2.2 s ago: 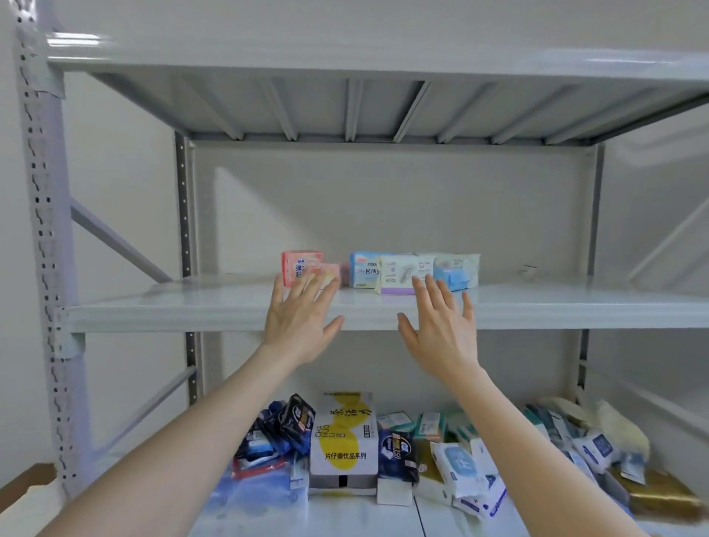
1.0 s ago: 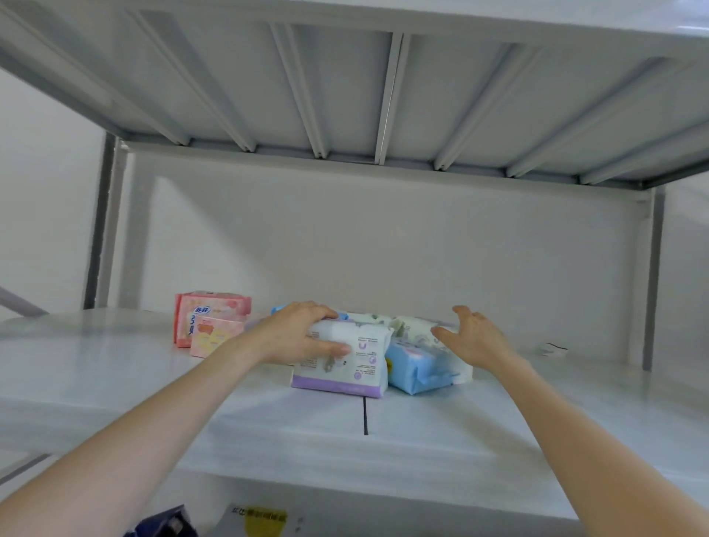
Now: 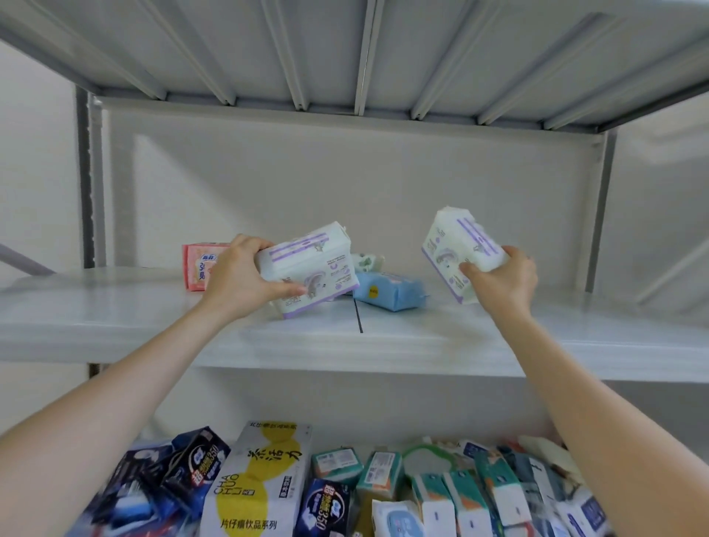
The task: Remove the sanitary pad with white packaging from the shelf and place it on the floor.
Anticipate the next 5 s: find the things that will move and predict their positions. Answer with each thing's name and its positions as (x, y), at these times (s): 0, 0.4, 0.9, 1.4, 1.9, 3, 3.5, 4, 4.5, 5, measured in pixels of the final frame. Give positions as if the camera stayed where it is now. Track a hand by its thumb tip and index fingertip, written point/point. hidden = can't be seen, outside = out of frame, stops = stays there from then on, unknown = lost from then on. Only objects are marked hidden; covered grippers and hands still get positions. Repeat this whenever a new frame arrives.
white sanitary pad pack with purple stripes: (310, 269) (292, 280) (252, 462) outside hidden outside outside outside outside outside
white sanitary pad pack with purple stripes: (463, 254) (462, 265) (499, 450) outside hidden outside outside outside outside outside
left hand: (306, 290)/(278, 250) (285, 315)/(246, 262) outside/(172, 430) outside unknown
right hand: (462, 263)/(492, 253) (468, 286)/(507, 265) (502, 469)/(546, 406) outside unknown

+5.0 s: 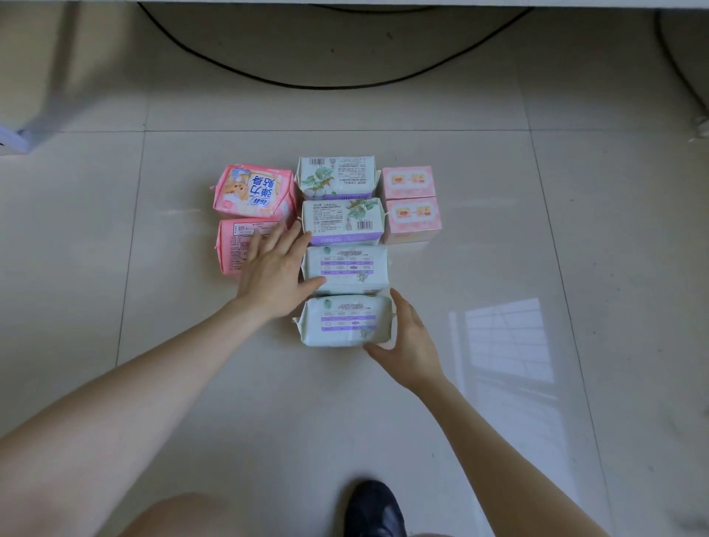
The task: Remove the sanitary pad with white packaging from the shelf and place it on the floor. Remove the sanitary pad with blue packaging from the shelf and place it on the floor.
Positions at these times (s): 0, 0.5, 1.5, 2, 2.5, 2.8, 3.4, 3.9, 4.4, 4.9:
left hand: (324, 274)/(307, 226) (273, 358)/(266, 282) unknown
right hand: (363, 341)/(391, 290) (400, 372)/(427, 297) unknown

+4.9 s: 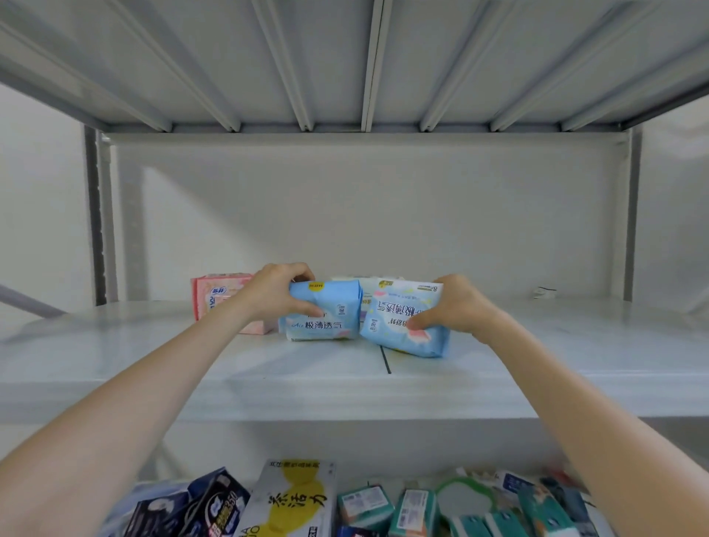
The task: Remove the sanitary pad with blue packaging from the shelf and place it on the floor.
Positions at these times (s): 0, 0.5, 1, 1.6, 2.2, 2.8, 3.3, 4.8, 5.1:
blue sanitary pad pack: (322, 310) (294, 310) (240, 344) outside outside outside outside outside outside
blue sanitary pad pack: (405, 317) (400, 316) (403, 357) outside hidden hidden outside outside outside
left hand: (322, 315)/(312, 290) (291, 314)/(282, 292) (235, 357)/(223, 318) outside unknown
right hand: (407, 330)/(422, 308) (411, 326)/(425, 289) (415, 382)/(453, 330) outside unknown

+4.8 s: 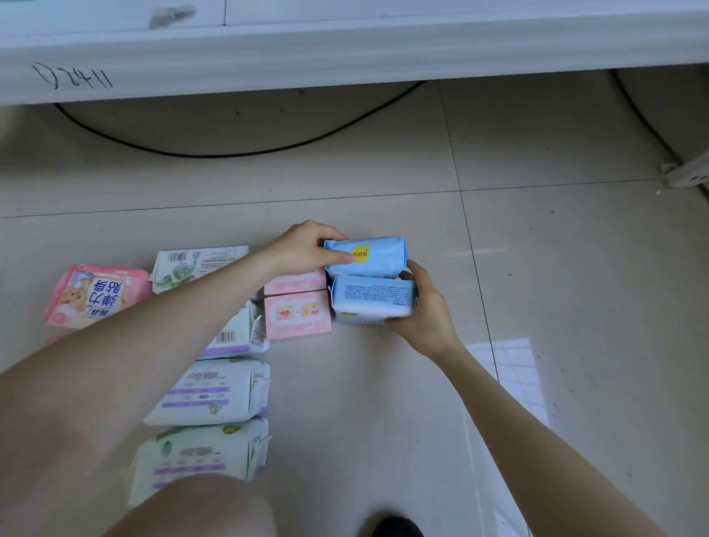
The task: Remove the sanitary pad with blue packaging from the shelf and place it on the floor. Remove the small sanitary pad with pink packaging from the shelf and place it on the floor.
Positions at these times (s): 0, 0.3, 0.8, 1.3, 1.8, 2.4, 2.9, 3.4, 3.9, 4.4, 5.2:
left hand: (354, 257)/(353, 247) (353, 259)/(352, 251) (348, 261)/(343, 241) (308, 315)/(300, 270) outside/(175, 380) unknown
right hand: (384, 315)/(401, 258) (383, 308)/(399, 257) (384, 315)/(409, 261) (404, 358)/(436, 298) outside/(599, 336) unknown

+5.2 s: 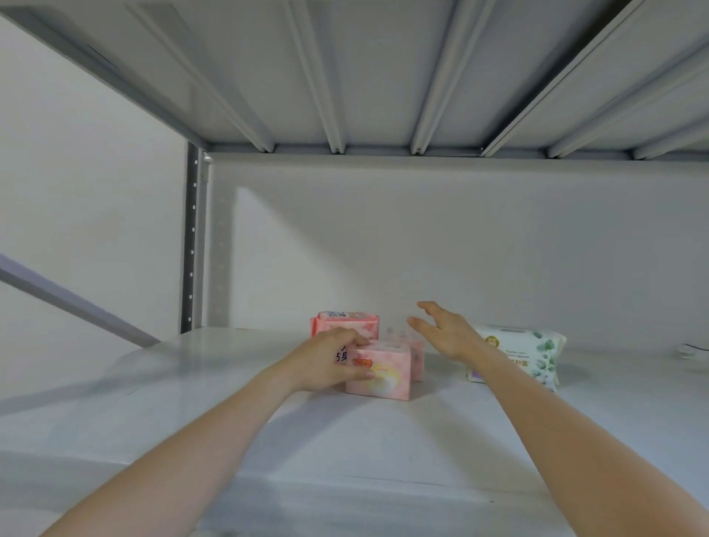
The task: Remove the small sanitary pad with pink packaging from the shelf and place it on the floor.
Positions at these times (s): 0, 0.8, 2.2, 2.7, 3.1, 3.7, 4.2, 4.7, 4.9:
small pink sanitary pad box: (379, 370) (343, 370) (426, 509) hidden hidden hidden hidden hidden hidden
small pink sanitary pad box: (410, 353) (407, 362) (583, 462) hidden hidden hidden hidden hidden hidden
left hand: (372, 372)/(368, 342) (331, 373)/(328, 342) (397, 532)/(353, 437) unknown
right hand: (410, 317)/(418, 302) (398, 351)/(398, 335) (600, 504)/(610, 436) unknown

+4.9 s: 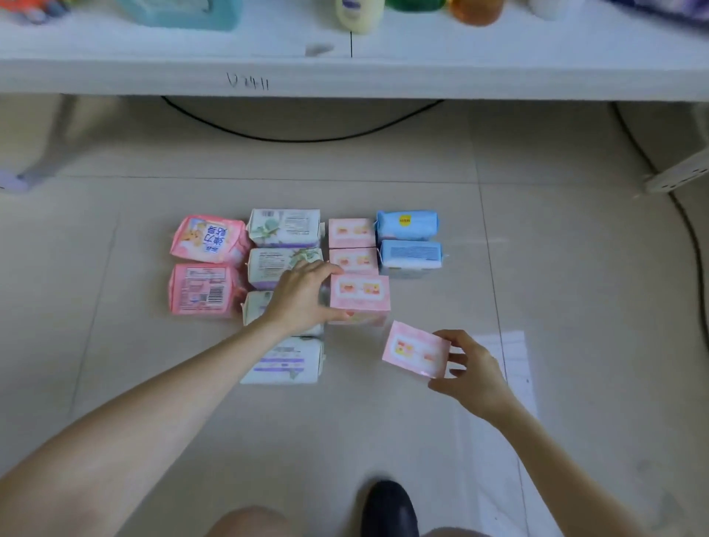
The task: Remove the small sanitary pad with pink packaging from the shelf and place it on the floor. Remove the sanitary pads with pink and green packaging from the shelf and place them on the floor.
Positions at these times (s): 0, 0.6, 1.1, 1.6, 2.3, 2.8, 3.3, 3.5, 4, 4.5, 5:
small pink sanitary pad box: (417, 350) (386, 358) (356, 339) (351, 332) (354, 334) (354, 334) (354, 334) (354, 334) hidden hidden hidden
left hand: (349, 315)/(340, 271) (351, 323)/(345, 285) (346, 299)/(334, 255) (342, 297)/(336, 258) (329, 316)/(323, 277) (308, 385)/(302, 312) unknown
right hand: (431, 385)/(434, 340) (405, 381)/(403, 340) (367, 356)/(378, 310) (362, 345)/(373, 308) (378, 360)/(391, 317) (418, 407)/(440, 330) unknown

